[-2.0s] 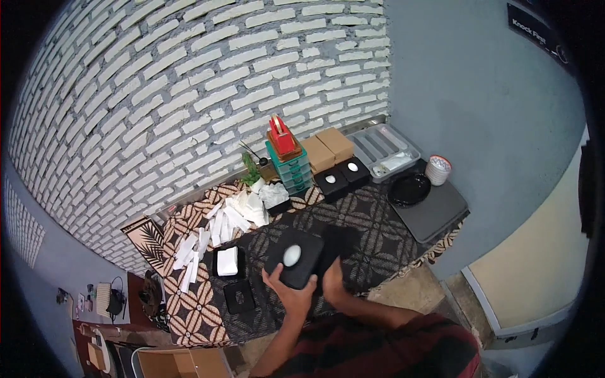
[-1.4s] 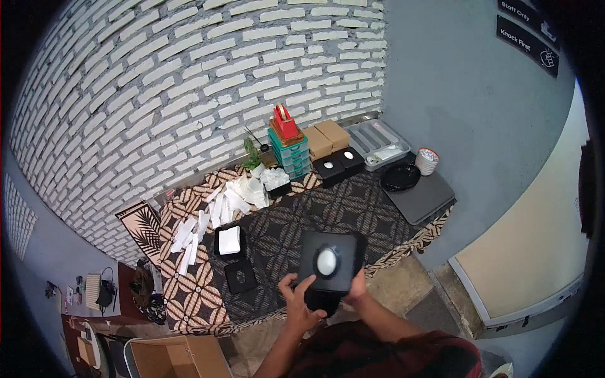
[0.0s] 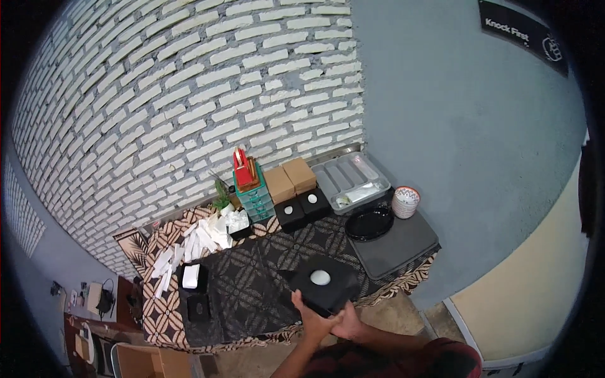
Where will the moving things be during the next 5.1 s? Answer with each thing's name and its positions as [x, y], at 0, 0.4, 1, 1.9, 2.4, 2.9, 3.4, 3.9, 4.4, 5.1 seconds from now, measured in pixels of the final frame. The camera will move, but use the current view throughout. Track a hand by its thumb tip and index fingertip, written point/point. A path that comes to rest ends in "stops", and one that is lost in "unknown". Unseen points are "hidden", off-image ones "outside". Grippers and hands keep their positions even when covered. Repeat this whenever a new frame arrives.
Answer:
black tissue box with oval opening: [321, 283] [311, 273] [326, 228] stops
black cloth: [352, 286] [342, 275] [326, 281] [331, 270] [310, 276] [250, 299] [233, 305] [208, 291] [207, 280] [249, 282]
black tissue box lid with oval hole: [199, 308] [199, 308] [199, 308] [199, 308] [199, 308] [199, 308] [200, 304] [183, 294] [174, 276] [212, 305]
left hand: [341, 313]/[296, 292] [327, 302]/[287, 282] [320, 252]/[308, 225] [278, 296]/[268, 288] [208, 326]/[193, 325] [191, 284]/[182, 282] [201, 308]/[196, 307] [187, 299]/[195, 292] [178, 279]/[187, 275] [211, 305]/[206, 301]
right hand: [341, 295]/[323, 296] [334, 278]/[326, 279] [329, 250]/[336, 259] [337, 271]/[341, 261] [333, 254]/[314, 254] [264, 290]/[255, 286] [232, 311]/[240, 311] [197, 319]/[202, 310] [207, 306]/[210, 301] [267, 268]/[261, 262]

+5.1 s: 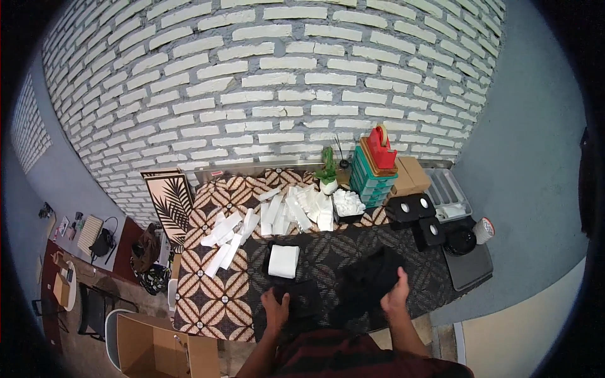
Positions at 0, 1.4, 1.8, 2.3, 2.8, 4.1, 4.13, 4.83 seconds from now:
black cloth: [369, 281] [351, 253] [344, 296] [353, 300] [355, 318] [355, 271] [357, 273] [393, 266]
black tissue box base with white napkins: [283, 262] [335, 286] [333, 256] [342, 263] [335, 286] [323, 260] [324, 261] [271, 267]
left hand: [288, 297]/[276, 289] [322, 316]/[312, 261] [332, 287]/[311, 252] [346, 293]/[319, 256] [317, 292]/[324, 263] [307, 268]/[306, 258] [310, 269]/[308, 258] [256, 275]/[255, 264]
right hand: [401, 269]/[386, 261] [356, 258]/[342, 263] [357, 277]/[337, 274] [373, 265]/[350, 263] [360, 265]/[343, 270] [333, 285]/[347, 284] [339, 283]/[346, 281] [421, 245]/[416, 249]

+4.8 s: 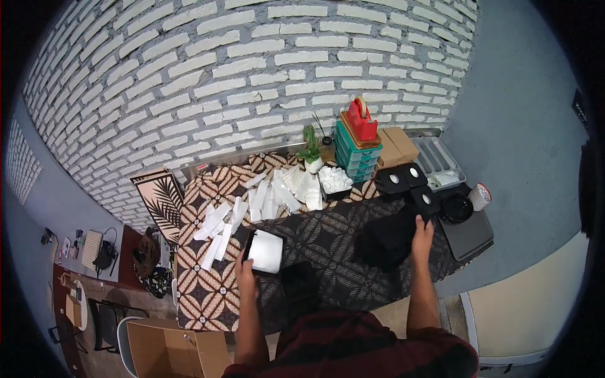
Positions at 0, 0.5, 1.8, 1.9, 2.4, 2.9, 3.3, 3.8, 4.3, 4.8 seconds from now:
black tissue box base with white napkins: [265, 252] [260, 278] [304, 276] stops
black tissue box lid with oval hole: [299, 282] [300, 280] [304, 267] [306, 267] [308, 269] [308, 268] [307, 270] [309, 254] [312, 265] [306, 271]
left hand: [250, 262]/[248, 251] [239, 273]/[243, 269] [293, 270]/[290, 256] [296, 271]/[291, 256] [295, 272]/[293, 257] [293, 272]/[290, 255] [300, 273]/[294, 254] [296, 257]/[292, 246] [311, 280]/[309, 268] [295, 289]/[291, 278]
right hand: [414, 217]/[411, 220] [315, 276]/[322, 266] [304, 291]/[297, 278] [305, 292]/[299, 278] [307, 292]/[301, 278] [315, 271]/[319, 250] [321, 258]/[320, 244] [327, 240]/[335, 221] [317, 293]/[317, 249] [324, 288]/[294, 263]

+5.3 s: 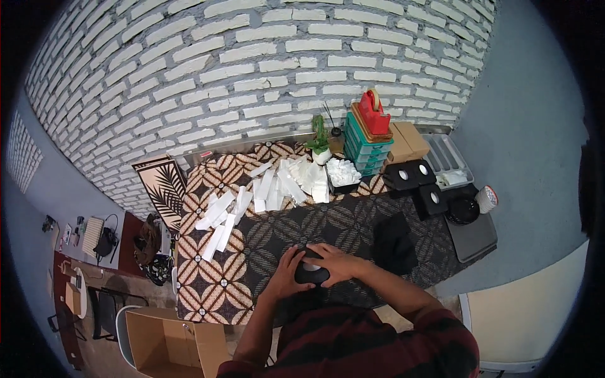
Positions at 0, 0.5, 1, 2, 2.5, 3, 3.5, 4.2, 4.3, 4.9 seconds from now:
black cloth: [395, 244] [395, 244] [395, 244] [325, 265] [332, 261] [335, 274] [353, 246] [353, 273] [355, 285] [349, 259]
black tissue box base with white napkins: [311, 272] [311, 271] [309, 271] [312, 258] [311, 255] [319, 252] [324, 253] [322, 260] [336, 271] [318, 249]
black tissue box lid with oval hole: [311, 266] [310, 265] [309, 264] [310, 249] [311, 239] [313, 236] [318, 244] [322, 247] [336, 261] [320, 236]
left hand: [313, 286]/[303, 252] [313, 287]/[305, 255] [308, 289]/[292, 249] [329, 293]/[307, 253] [319, 272]/[290, 244] [316, 271]/[292, 241] [331, 275]/[302, 251] [326, 287]/[302, 246] [330, 295]/[315, 257] [335, 268]/[313, 245]
right hand: [325, 285]/[304, 260] [324, 286]/[305, 263] [332, 265]/[334, 238] [326, 257]/[325, 237] [337, 264]/[338, 253] [336, 245]/[318, 245] [354, 241]/[335, 234] [358, 238]/[339, 241] [353, 241]/[334, 245] [348, 250]/[333, 244]

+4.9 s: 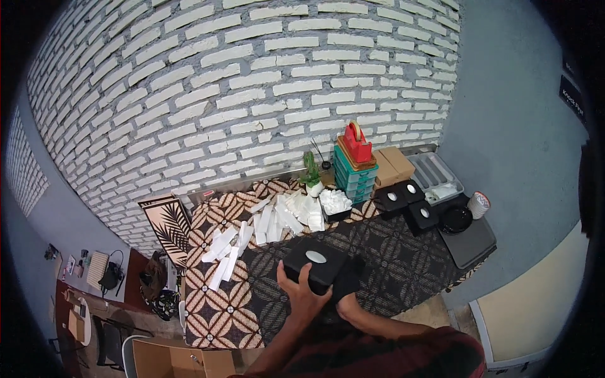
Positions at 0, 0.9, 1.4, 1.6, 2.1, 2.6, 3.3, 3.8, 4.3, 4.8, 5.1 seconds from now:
black cloth: [348, 279] [348, 280] [352, 293] [354, 295] [348, 305] [344, 290] [344, 290] [344, 290] [343, 289] [352, 294] [355, 305]
black tissue box base with white napkins: [315, 268] [318, 274] [326, 267] [327, 273] [335, 257] [404, 235] [402, 224] stops
black tissue box lid with oval hole: [316, 257] [317, 266] [326, 263] [327, 268] [336, 251] [407, 230] [404, 219] stops
left hand: [333, 286]/[309, 264] [328, 287]/[297, 273] [327, 286]/[312, 281] [324, 289]/[311, 287] [316, 271]/[309, 267] [398, 248]/[392, 245] [398, 244]/[390, 236] [401, 242]/[383, 232] [344, 301]/[332, 292] [360, 308]/[347, 293] [355, 302]/[344, 287]
right hand: [345, 270]/[331, 267] [339, 273]/[327, 272] [348, 279]/[331, 278] [349, 280]/[335, 276] [350, 270]/[343, 268] [408, 248]/[409, 238] [418, 237]/[422, 231] [418, 241]/[420, 236] [388, 284]/[383, 280] [363, 274]/[360, 284] [361, 291]/[360, 291]

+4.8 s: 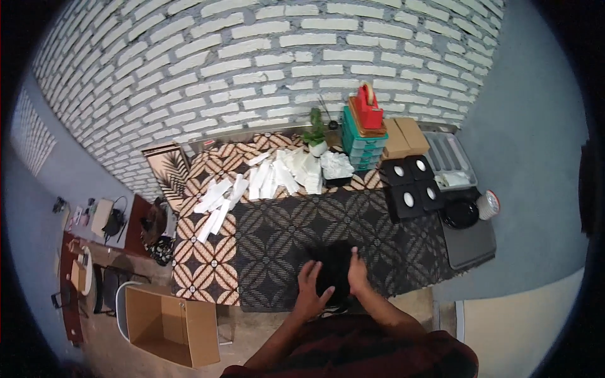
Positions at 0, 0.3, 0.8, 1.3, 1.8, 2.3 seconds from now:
black cloth: [334, 269] [334, 282] [386, 274] [424, 256] [382, 262] [316, 239]
left hand: [338, 287]/[328, 268] [334, 280]/[327, 260] [364, 283]/[371, 269] [411, 256]/[402, 240] [379, 288]/[374, 276] [243, 320]/[242, 317]
right hand: [350, 250]/[347, 258] [344, 268]/[345, 267] [415, 257]/[403, 255] [439, 248]/[431, 236] [385, 239]/[381, 235] [302, 246]/[308, 224]

